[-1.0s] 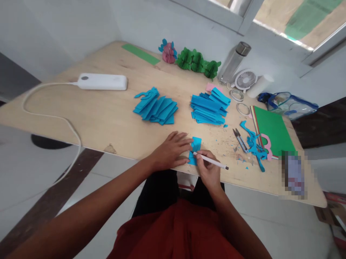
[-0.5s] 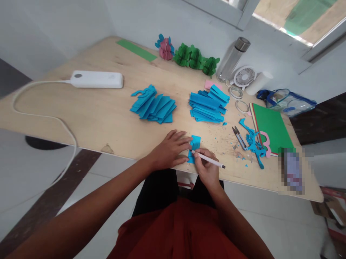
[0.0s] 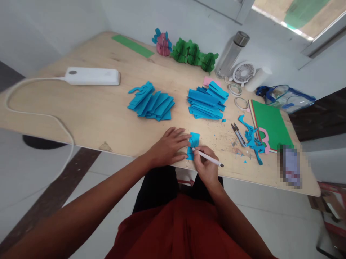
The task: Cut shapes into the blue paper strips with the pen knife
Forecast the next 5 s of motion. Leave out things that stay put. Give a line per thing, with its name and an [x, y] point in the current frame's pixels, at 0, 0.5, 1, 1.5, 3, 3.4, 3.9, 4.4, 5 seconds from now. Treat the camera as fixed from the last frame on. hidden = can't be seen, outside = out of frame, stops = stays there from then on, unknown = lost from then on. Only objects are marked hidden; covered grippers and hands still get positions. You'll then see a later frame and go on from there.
white pen knife: [208, 158] [209, 158] [210, 160] [210, 162] [207, 159] [208, 160] [211, 161] [211, 161] [201, 168]

